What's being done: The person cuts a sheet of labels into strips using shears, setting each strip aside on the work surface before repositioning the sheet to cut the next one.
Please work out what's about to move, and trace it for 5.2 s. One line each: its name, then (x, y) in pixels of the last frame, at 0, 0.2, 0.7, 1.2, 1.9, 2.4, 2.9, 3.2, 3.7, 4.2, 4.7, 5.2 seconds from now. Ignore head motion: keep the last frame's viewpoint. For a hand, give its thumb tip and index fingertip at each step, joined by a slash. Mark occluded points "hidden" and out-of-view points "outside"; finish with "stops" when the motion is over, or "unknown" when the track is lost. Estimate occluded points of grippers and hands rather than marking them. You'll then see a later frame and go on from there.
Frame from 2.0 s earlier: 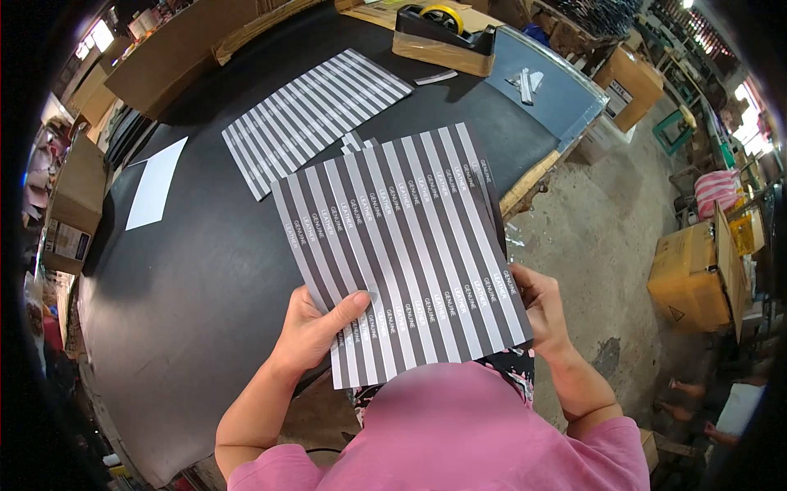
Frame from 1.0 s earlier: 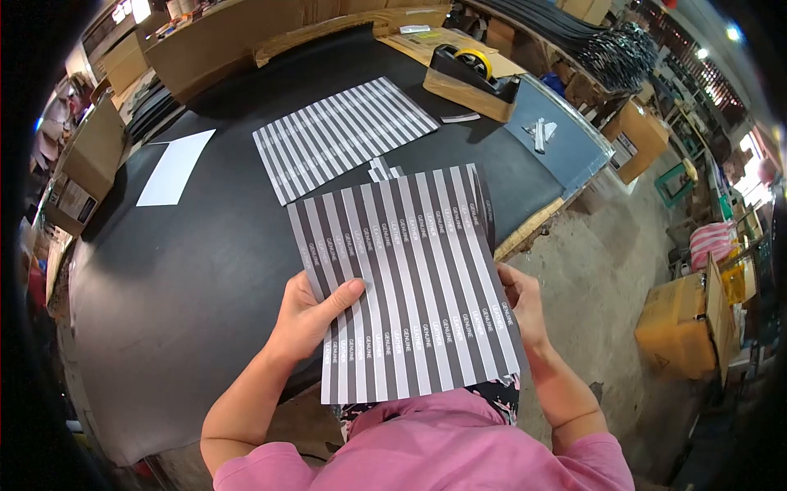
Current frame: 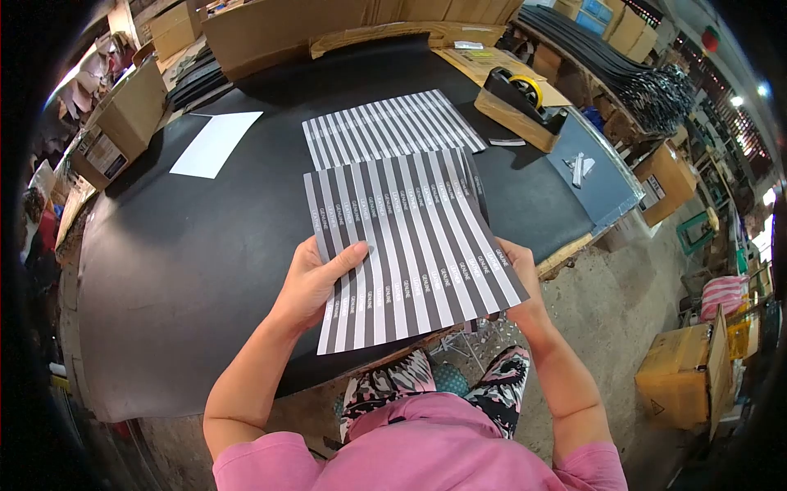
striped label sheet: (406, 245) (406, 245) (407, 246) (416, 256) (417, 255) (417, 254) (415, 254) (411, 254) (400, 247) (371, 212) (385, 224) (387, 227)
black-handled shears: (484, 211) (484, 211) (484, 213) (490, 206) (489, 205) (486, 204) (484, 202) (478, 206) (493, 213) (502, 329) (483, 329) (484, 327)
left hand: (363, 247)/(365, 239) (363, 247)/(365, 238) (364, 247)/(367, 242) (373, 254)/(375, 247) (374, 255)/(378, 250) (373, 253)/(377, 249) (373, 255)/(377, 249) (372, 253)/(376, 248) (364, 243)/(366, 239) (329, 218)/(331, 212) (343, 229)/(342, 225) (344, 233)/(344, 231)
right hand: (474, 264)/(469, 253) (475, 263)/(470, 254) (475, 265)/(472, 255) (472, 257)/(473, 244) (472, 254)/(474, 244) (471, 253)/(473, 245) (472, 254)/(473, 247) (468, 253)/(469, 249) (482, 228)/(477, 233) (485, 366)/(492, 346) (470, 368)/(474, 351) (472, 368)/(476, 350)

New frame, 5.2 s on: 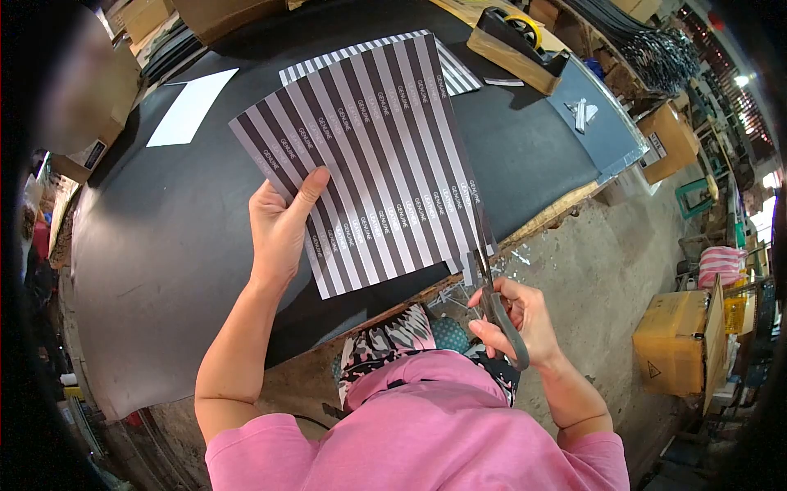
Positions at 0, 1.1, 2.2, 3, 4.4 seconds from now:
striped label sheet: (371, 167) (373, 169) (369, 169) (369, 170) (353, 164)

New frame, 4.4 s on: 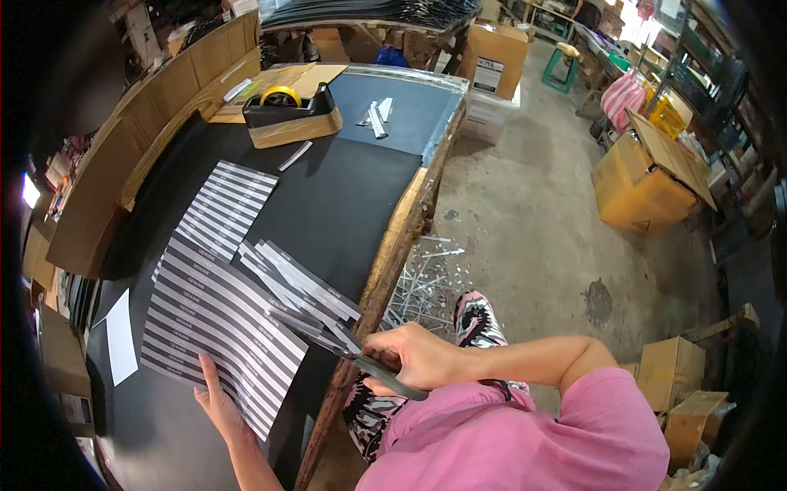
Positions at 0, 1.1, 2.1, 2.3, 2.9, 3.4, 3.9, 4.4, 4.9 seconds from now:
striped label sheet: (221, 329) (237, 346) stops
black-handled shears: (348, 352) (348, 333) (346, 334) (348, 334) (347, 332) (350, 335) (353, 339) (358, 342) (353, 347)
left hand: (203, 356)/(214, 351) (216, 360)/(229, 355) (215, 363)/(229, 359) (216, 363)/(230, 358) (214, 363)/(228, 357) (215, 363)/(230, 359) (214, 362)/(231, 358) (213, 362)/(230, 358) (212, 356)/(225, 351)
right hand: (371, 385)/(371, 370) (360, 378)/(353, 357) (359, 374)/(352, 359) (361, 374)/(354, 359) (361, 372)/(354, 358) (360, 373)/(354, 358) (359, 375)/(353, 359) (360, 373)/(355, 359) (353, 375)/(352, 363)

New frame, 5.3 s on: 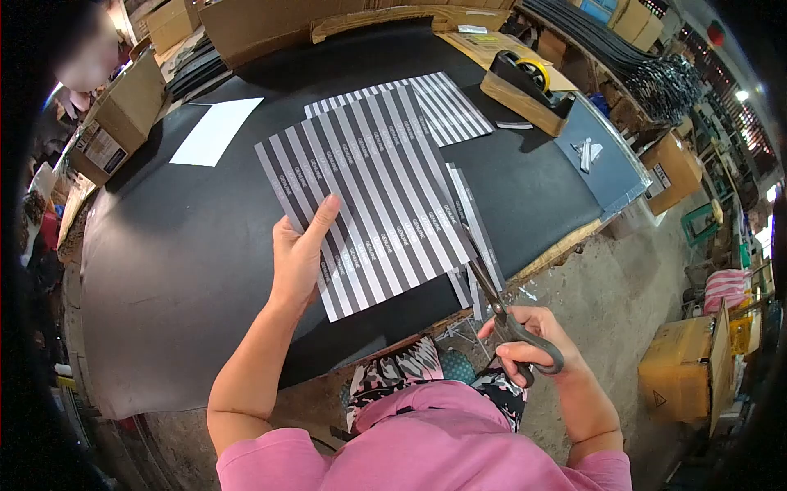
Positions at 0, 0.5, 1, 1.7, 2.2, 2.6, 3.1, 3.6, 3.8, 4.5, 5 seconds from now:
striped label sheet: (366, 203) (378, 208) (395, 226) (410, 233) (425, 254) (426, 251) (427, 247) stops
black-handled shears: (502, 313) (512, 312) (505, 295) (506, 283) (514, 304) (520, 275) (516, 256) (516, 252) stops
left hand: (334, 202)/(341, 202) (343, 208)/(350, 208) (359, 219)/(359, 216) (371, 230)/(368, 229) (386, 253)/(389, 248) unknown
right hand: (498, 349)/(488, 337) (515, 352)/(495, 332) (512, 337)/(483, 292) (510, 321)/(489, 288) (497, 328)/(496, 300) (498, 330)/(501, 294) (495, 318)/(498, 282) (496, 321)/(501, 280) (496, 319)/(499, 278) (494, 317)/(497, 278) (492, 312)/(497, 278)

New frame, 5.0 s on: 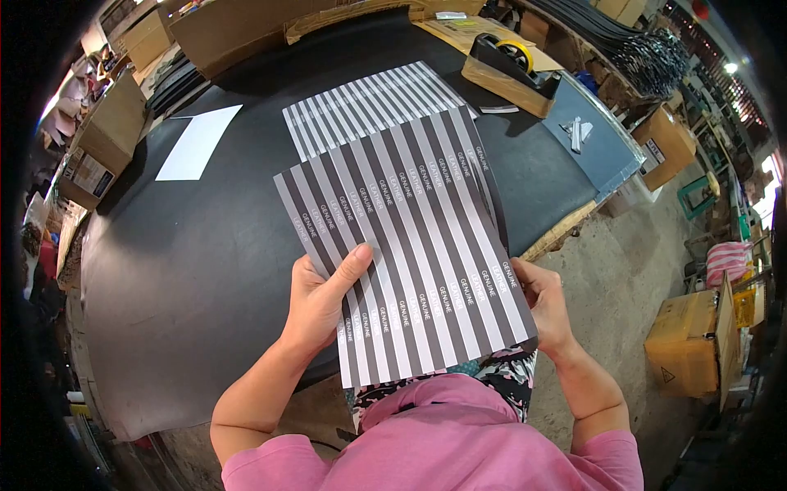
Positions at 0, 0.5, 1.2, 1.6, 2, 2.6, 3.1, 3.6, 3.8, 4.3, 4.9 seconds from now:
black-handled shears: (503, 239) (502, 236) (495, 224) (493, 217) (488, 202) (475, 183) (470, 179) (467, 177) (467, 177) (463, 174) (472, 177)
right hand: (484, 310)/(488, 272) (487, 309)/(489, 273) (488, 300)/(487, 272) (490, 299)/(486, 273) (474, 265)/(476, 246) (466, 252)/(467, 235) (467, 250)/(467, 231) (467, 251)/(465, 237) (468, 251)/(464, 237) (469, 249)/(467, 240) (465, 237)/(466, 226)

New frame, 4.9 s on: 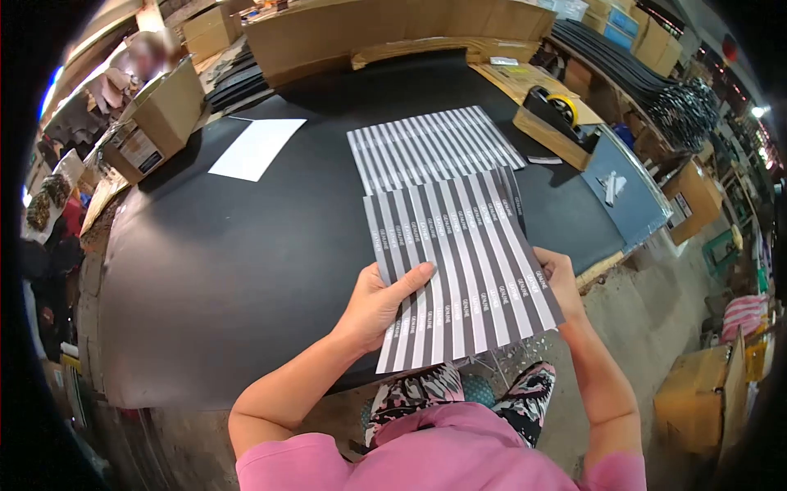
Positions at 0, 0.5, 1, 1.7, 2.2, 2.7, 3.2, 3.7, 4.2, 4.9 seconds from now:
striped label sheet: (455, 266) (461, 269) (458, 267) (448, 261) (402, 217) (424, 234) stops
black-handled shears: (521, 221) (517, 212) (513, 212) (535, 261) (549, 298) (515, 344) (511, 338) (514, 337) stops
left hand: (428, 266)/(431, 264) (429, 269)/(434, 266) (427, 267)/(432, 265) (422, 260)/(425, 260) (380, 226)/(381, 223) (401, 241)/(399, 237) (401, 241)/(401, 241) stops
right hand: (510, 272)/(511, 263) (503, 268)/(505, 257) (503, 265)/(503, 257) (498, 257)/(497, 253) (534, 332)/(533, 317) (498, 388)/(505, 366) (495, 382)/(504, 361) (498, 381)/(506, 360) (500, 379)/(507, 360) (505, 375)/(510, 361)

